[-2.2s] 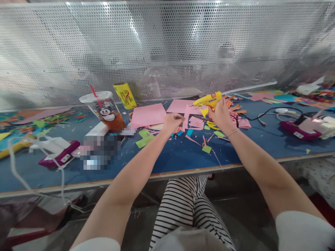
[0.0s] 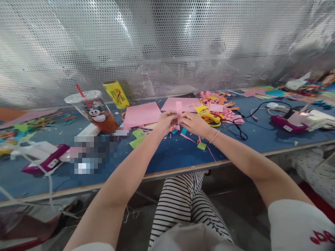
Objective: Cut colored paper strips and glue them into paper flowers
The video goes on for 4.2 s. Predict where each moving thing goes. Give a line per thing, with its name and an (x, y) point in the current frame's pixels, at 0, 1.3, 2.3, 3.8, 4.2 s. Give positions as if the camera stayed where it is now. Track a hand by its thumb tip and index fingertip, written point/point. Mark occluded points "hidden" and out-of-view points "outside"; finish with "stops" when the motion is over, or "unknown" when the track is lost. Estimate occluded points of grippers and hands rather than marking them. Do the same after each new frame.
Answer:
pink paper strip: (179, 112) (184, 114) (186, 113) (186, 113) (189, 110)
left hand: (180, 117)/(177, 114) (181, 118)/(180, 117) (184, 119)/(183, 118) (187, 118)/(182, 119) (182, 111)/(177, 107)
right hand: (181, 125)/(180, 124) (184, 116)/(189, 112) (185, 113)/(189, 115) (187, 112)/(188, 112) (187, 112)/(191, 113)

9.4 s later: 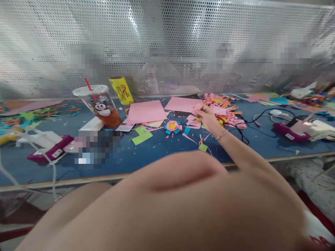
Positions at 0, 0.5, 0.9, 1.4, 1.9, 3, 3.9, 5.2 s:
yellow hot glue gun: (218, 119) (218, 119) (218, 119) (218, 119) (206, 114) (204, 104) (214, 111) (220, 116)
pink paper strip: (197, 109) (197, 109) (197, 109) (191, 113) (182, 112) (184, 115) (185, 113) (193, 109)
right hand: (195, 111)/(198, 111) (195, 111)/(198, 112) (195, 111)/(197, 111) (190, 115)/(191, 115) (205, 122)/(210, 120) (205, 111)/(207, 107) (216, 112)/(223, 107) (193, 114)/(196, 114)

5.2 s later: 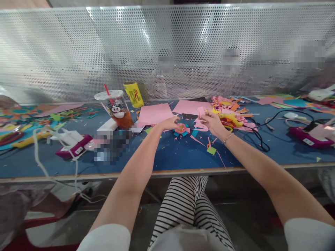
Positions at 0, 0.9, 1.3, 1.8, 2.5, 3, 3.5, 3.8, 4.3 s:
pink paper strip: (201, 112) (200, 111) (198, 114) hidden hidden hidden hidden (195, 111) (192, 116)
pink and blue paper flower: (181, 130) (185, 114) (186, 113) (190, 114) (189, 113) (189, 114) (190, 112) (192, 114) (193, 116)
left hand: (181, 130)/(182, 122) (185, 116)/(184, 112) (186, 113)/(183, 111) (191, 113)/(187, 114) (189, 113)/(185, 114) (190, 114)/(185, 114) (191, 114)/(186, 115) (192, 117)/(186, 111) (185, 113)/(189, 112)
right hand: (202, 116)/(204, 116) (203, 115)/(205, 110) (200, 116)/(200, 115) (196, 120)/(197, 116) (196, 120)/(195, 115) (196, 120)/(195, 115) (194, 120)/(196, 110) (200, 119)/(198, 112) (202, 122)/(196, 118)

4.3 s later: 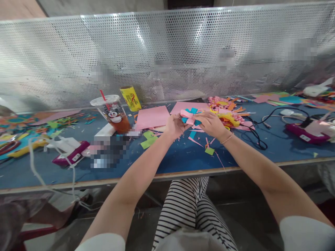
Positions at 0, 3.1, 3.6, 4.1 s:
pink paper strip: (189, 117) (186, 141) stops
pink and blue paper flower: (190, 118) (186, 142) stops
yellow-handled scissors: (227, 129) (227, 129) (217, 118) (219, 115)
left hand: (182, 115)/(186, 114) (168, 123)/(166, 116) (163, 125)/(162, 123) (164, 125)/(163, 123)
right hand: (199, 123)/(193, 120) (215, 123)/(217, 121) (216, 110)/(217, 109) (213, 111)/(215, 116)

